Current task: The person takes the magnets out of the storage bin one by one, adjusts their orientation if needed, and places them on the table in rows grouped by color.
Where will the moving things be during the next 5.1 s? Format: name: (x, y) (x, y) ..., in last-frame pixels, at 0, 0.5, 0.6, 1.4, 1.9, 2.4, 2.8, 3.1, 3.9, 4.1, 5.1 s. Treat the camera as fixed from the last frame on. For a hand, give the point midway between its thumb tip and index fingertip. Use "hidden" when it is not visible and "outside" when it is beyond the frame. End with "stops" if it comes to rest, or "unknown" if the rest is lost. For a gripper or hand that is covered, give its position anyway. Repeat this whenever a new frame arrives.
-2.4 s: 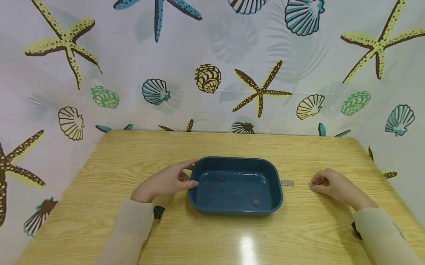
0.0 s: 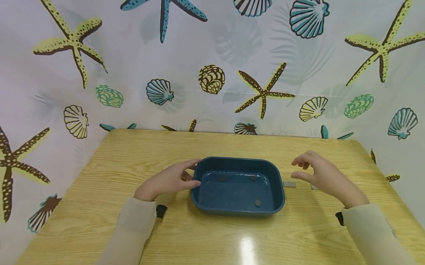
black round magnet: (258, 203) (258, 203) (258, 203) (258, 203) (258, 203) (257, 202) (256, 201) (254, 199) (251, 193) (251, 189) (267, 183)
right hand: (273, 167) (260, 172) (258, 174) (245, 186) (241, 195) (241, 196) (240, 195) (239, 194) (236, 187) (236, 185) (250, 179)

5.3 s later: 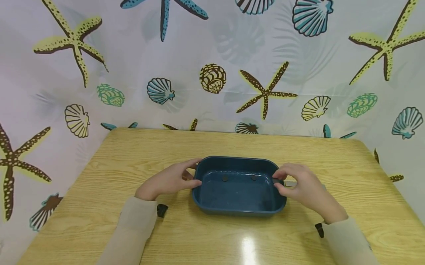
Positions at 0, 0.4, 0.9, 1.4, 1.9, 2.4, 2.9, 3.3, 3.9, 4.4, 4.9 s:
black round magnet: (276, 180) (291, 180) (297, 184) (295, 192) (293, 197) (292, 200) stops
right hand: (257, 177) (270, 177) (276, 181) (274, 187) (271, 193) (271, 196) (272, 195) (272, 190) (268, 177) (258, 173) (246, 173)

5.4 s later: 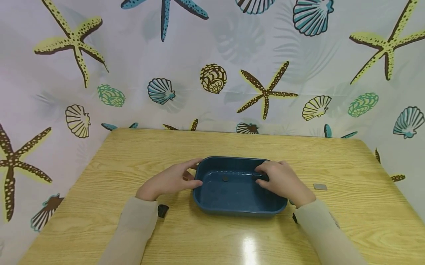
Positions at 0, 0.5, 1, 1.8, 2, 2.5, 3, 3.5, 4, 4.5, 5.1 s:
black round magnet: (254, 177) (254, 177) (256, 179) (254, 182) (255, 182) (260, 178) (272, 174) (286, 176) (302, 176) (314, 183) (312, 197)
right hand: (241, 172) (239, 176) (239, 179) (239, 179) (240, 178) (244, 175) (256, 173) (268, 173) (283, 174) (293, 179) (290, 193)

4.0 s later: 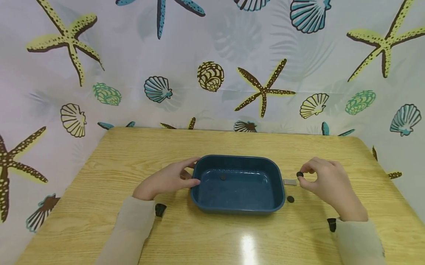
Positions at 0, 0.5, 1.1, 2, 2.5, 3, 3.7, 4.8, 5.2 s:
black round magnet: (299, 174) (312, 181) (310, 195) (310, 200) stops
right hand: (281, 172) (290, 177) (288, 191) (290, 194) (295, 189) (292, 188) (281, 181) (238, 159) (223, 159)

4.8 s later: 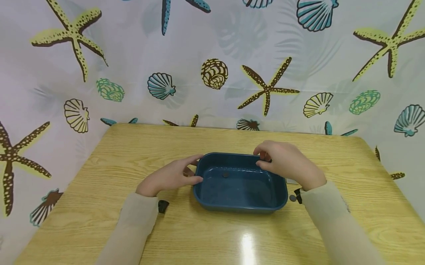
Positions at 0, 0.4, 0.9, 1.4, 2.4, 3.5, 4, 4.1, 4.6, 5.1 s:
black round magnet: (225, 174) (225, 174) (225, 174) (225, 174) (226, 175) (225, 172) (228, 169) (228, 169) (234, 165) (250, 159)
right hand: (241, 157) (226, 157) (216, 163) (213, 169) (214, 174) (213, 171) (215, 167) (216, 167) (221, 164) (235, 159)

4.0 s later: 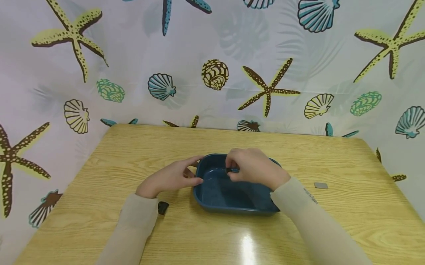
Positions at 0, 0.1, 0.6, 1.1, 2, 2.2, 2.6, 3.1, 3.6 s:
black round magnet: (228, 170) (229, 170) (235, 166) (250, 160) (300, 171) (306, 174) (320, 178) (334, 186) (333, 194)
right hand: (216, 168) (216, 168) (222, 165) (236, 161) (280, 169) (286, 172) (298, 175) (311, 182) (310, 189)

